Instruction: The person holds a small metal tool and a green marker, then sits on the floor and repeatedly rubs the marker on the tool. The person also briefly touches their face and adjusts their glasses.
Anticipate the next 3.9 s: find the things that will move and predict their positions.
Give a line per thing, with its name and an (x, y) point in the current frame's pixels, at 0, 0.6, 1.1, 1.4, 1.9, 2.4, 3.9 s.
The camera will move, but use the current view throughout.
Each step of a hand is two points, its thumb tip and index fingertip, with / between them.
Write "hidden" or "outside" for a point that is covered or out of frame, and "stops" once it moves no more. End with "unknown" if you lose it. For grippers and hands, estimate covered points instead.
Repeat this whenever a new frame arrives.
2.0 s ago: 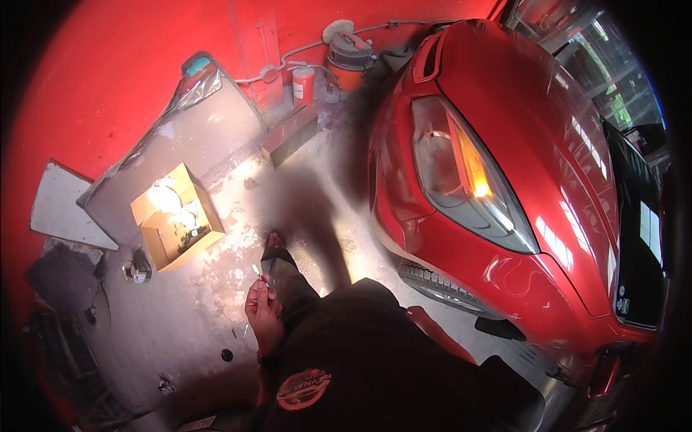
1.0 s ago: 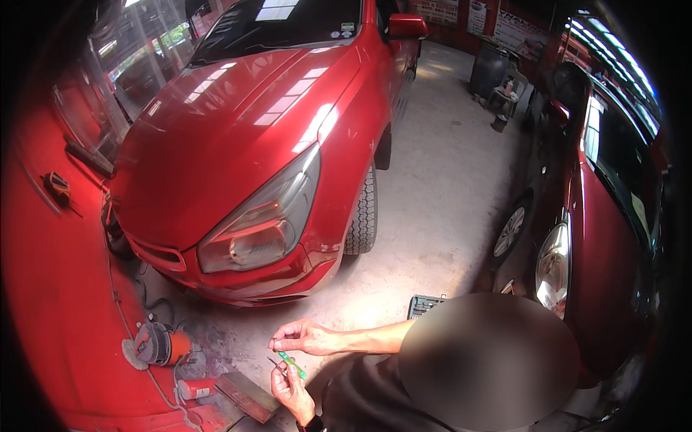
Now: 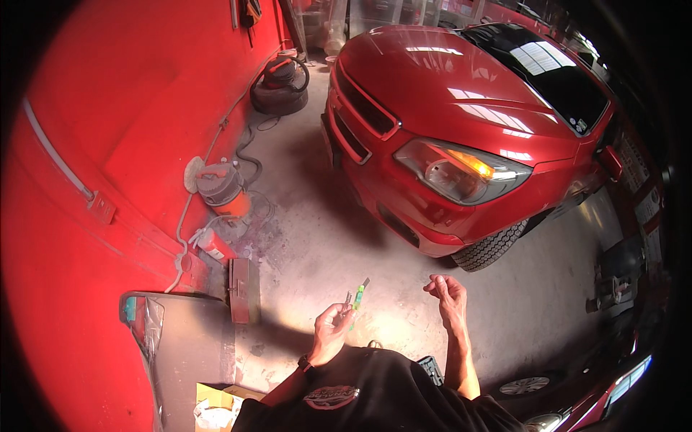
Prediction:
green marker-like cutter: (358, 297) (341, 299) (363, 300) (362, 303) (360, 314) (370, 317) (385, 324)
small forked metal tool: (347, 301) (332, 296) (356, 295) (353, 298) (353, 309) (361, 313) (372, 317)
left hand: (354, 313)/(353, 310) (337, 306)/(338, 304) (357, 307)/(358, 305) (357, 309)/(357, 308) (353, 320)/(353, 318) (363, 323)/(363, 320) (371, 327)/(373, 324)
right hand: (438, 277)/(431, 278) (395, 286)/(393, 282) (372, 304)/(367, 297) (370, 308)/(365, 302) (365, 324)/(364, 314) (375, 319)/(373, 313) (394, 320)/(390, 318)

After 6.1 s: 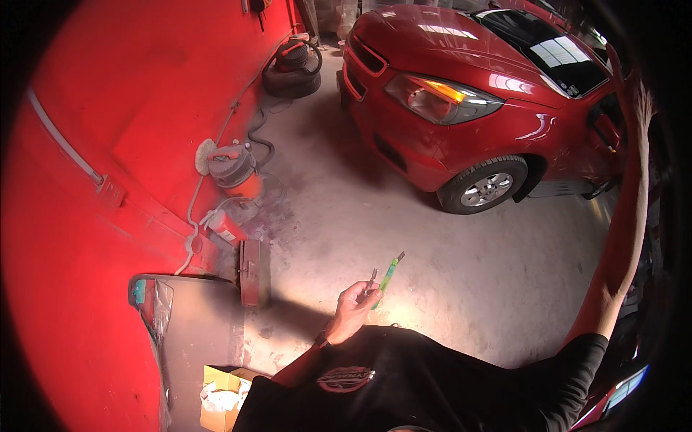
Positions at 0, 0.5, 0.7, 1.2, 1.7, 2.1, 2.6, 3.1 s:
green marker-like cutter: (388, 276) (382, 275) (373, 274) (367, 278) (494, 282) (540, 283) (569, 253) (568, 269)
small forked metal tool: (371, 282) (366, 282) (357, 279) (352, 276) (488, 275) (539, 275) (568, 247) (567, 264)
black-framed eyeglasses: hidden hidden hidden hidden hidden hidden (649, 285) (637, 277)
left hand: (380, 293)/(380, 289) (374, 292)/(374, 288) (364, 290)/(364, 286) (357, 286)/(357, 285) (487, 288)/(484, 286) (536, 286)/(534, 284) (567, 250)/(564, 251) (566, 269)/(564, 269)

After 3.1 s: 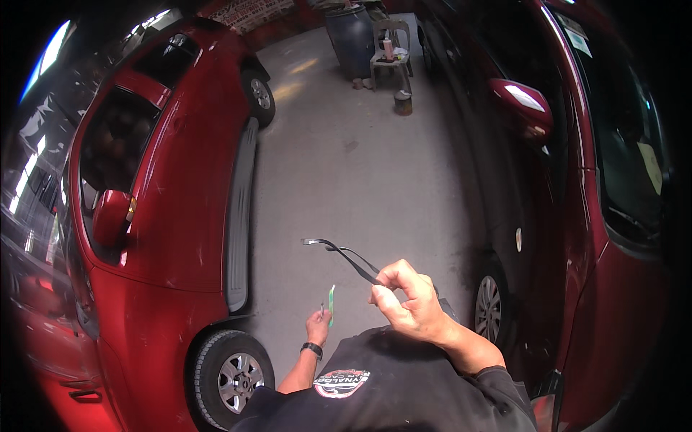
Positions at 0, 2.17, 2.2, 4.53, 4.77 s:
green marker-like cutter: (331, 305) (349, 152) (356, 148) (323, 58) (331, 66)
small forked metal tool: (322, 309) hidden hidden (322, 60) (330, 67)
left hand: (329, 317)/(328, 318) (363, 153)/(365, 158) (361, 149)/(363, 153) (326, 58)/(328, 59) (334, 64)/(335, 66)
right hand: (376, 290)/(381, 286) outside outside (324, 22)/(327, 27) (324, 43)/(327, 49)

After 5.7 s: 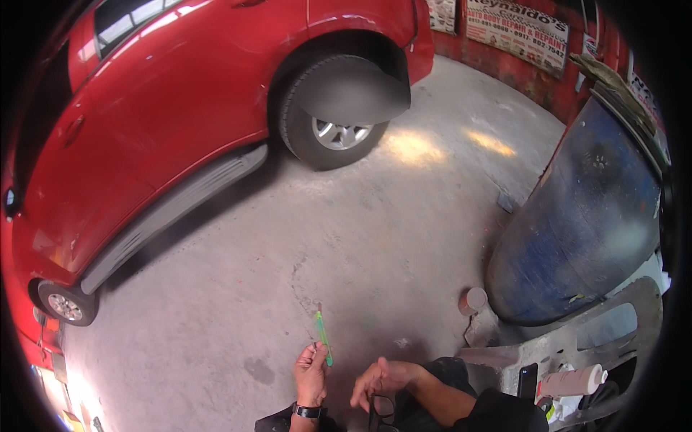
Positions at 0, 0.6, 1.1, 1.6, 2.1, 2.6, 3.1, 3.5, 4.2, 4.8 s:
green marker-like cutter: (322, 335) (336, 347) (310, 364) (349, 341) (353, 326) (348, 336) (371, 353) (366, 387) (368, 372) (345, 386)
small forked metal tool: (316, 348) (320, 353) (289, 374) (330, 354) (335, 360) (334, 345) (363, 357) hidden hidden hidden
black-framed eyeglasses: hidden hidden hidden hidden hidden hidden (472, 392) (404, 380) (394, 381) (400, 395)
left hand: (323, 346)/(325, 345) (337, 360)/(337, 356) (309, 383)/(307, 371) (339, 355)/(340, 348) (343, 356)/(341, 350) (347, 354)/(350, 348) (367, 368)/(378, 365) (364, 389)/(374, 383) (368, 380)/(372, 377) (349, 395)/(354, 385)
right hand: (387, 362)/(355, 402) (395, 328)/(385, 332) (374, 382)/(362, 376) (369, 343)/(363, 336) outside outside (512, 357)/(494, 367) (438, 347)/(428, 355) (426, 363)/(415, 367) (447, 374)/(434, 372)

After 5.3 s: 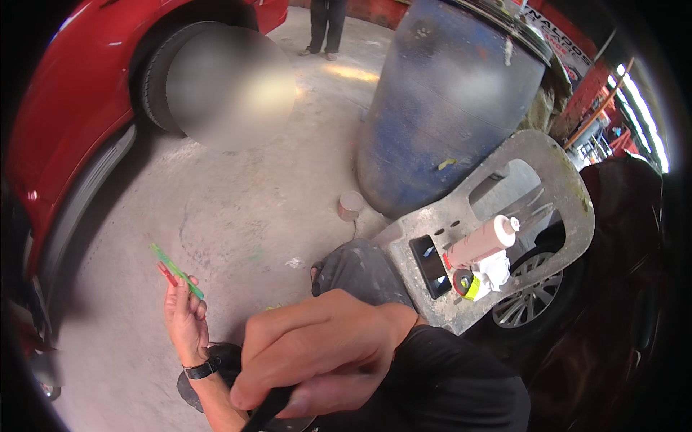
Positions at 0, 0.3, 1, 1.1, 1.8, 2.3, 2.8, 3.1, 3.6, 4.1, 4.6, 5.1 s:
green marker-like cutter: (176, 271) (172, 272) (185, 262) (175, 270) (195, 261) (226, 260) (237, 250) (240, 247) (218, 265) (225, 258) (224, 258) hidden
small forked metal tool: (168, 274) (165, 280) (175, 269) (165, 278) (181, 271) (208, 271) (222, 271) (225, 272) (206, 266) (209, 267) (213, 264) (220, 274)
black-framed eyeglasses: (268, 410) (221, 405) (260, 422) hidden hidden hidden hidden hidden hidden hidden hidden hidden
left hand: (181, 279)/(184, 276) (181, 280)/(185, 278) (183, 277)/(192, 277) (178, 281)/(186, 279) (195, 276)/(198, 272) (221, 275)/(230, 270) (221, 278)/(244, 274) (225, 275)/(246, 274) (203, 274)/(216, 261) (213, 274)/(211, 266) stops
right hand: (279, 415)/(238, 393) (305, 372)/(257, 351) outside outside (286, 279)/(251, 270) (219, 235)/(213, 239) (222, 258)/(224, 264) (225, 256)/(229, 262) (222, 267)/(217, 266) (229, 263)/(228, 264) (230, 261)/(229, 261) (231, 261)/(224, 258)

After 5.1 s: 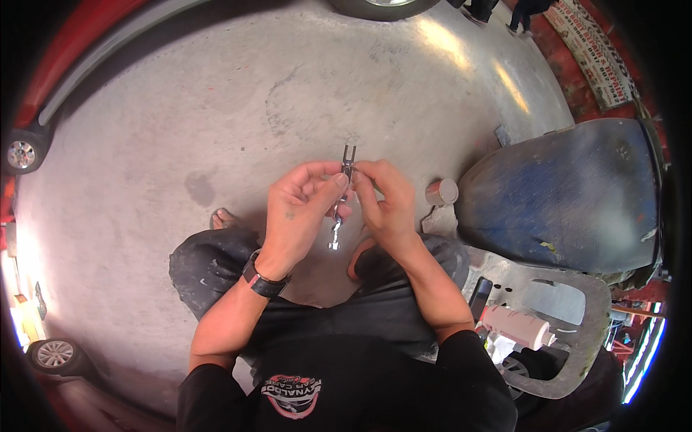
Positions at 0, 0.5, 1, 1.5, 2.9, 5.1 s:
small forked metal tool: (344, 184) (352, 187) (354, 186) (360, 173) (359, 164) (354, 162)
left hand: (341, 177)/(344, 167) (347, 183)/(354, 172) (346, 181)/(352, 168) (353, 171)/(364, 160) (353, 182)/(350, 163) (344, 176)/(350, 167)
right hand: (359, 176)/(358, 169) (359, 177)/(355, 171) (365, 176)/(362, 166) (372, 169)/(367, 164) (367, 180)/(368, 168) (372, 191)/(370, 173)

